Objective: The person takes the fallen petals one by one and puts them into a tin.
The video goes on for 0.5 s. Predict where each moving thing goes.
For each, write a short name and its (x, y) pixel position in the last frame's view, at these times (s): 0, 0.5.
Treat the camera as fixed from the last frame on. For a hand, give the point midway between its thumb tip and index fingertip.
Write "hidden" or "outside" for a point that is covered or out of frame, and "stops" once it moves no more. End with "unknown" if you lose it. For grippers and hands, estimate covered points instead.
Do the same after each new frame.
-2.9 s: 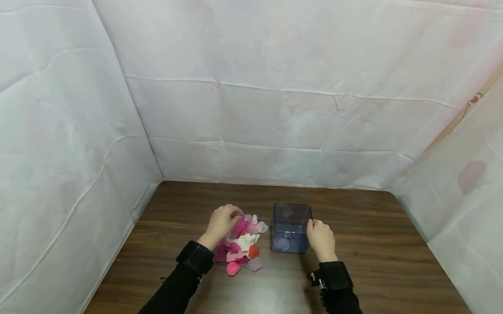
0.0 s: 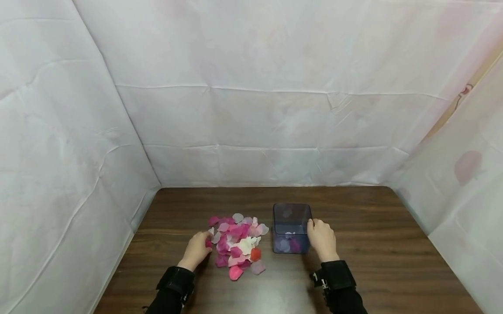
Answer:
round hot pink petal: (209, 242) (219, 227)
left hand: (209, 246) (220, 234)

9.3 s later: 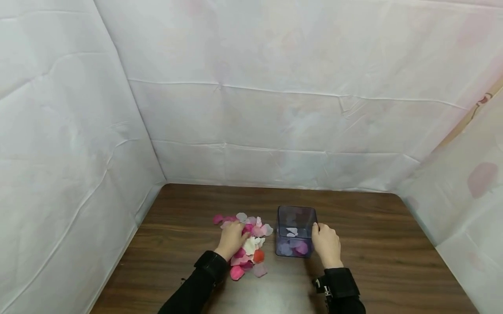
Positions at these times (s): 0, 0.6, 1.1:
deep pink petal: hidden (256, 214) (298, 220)
left hand: (246, 234) (259, 216) (299, 221)

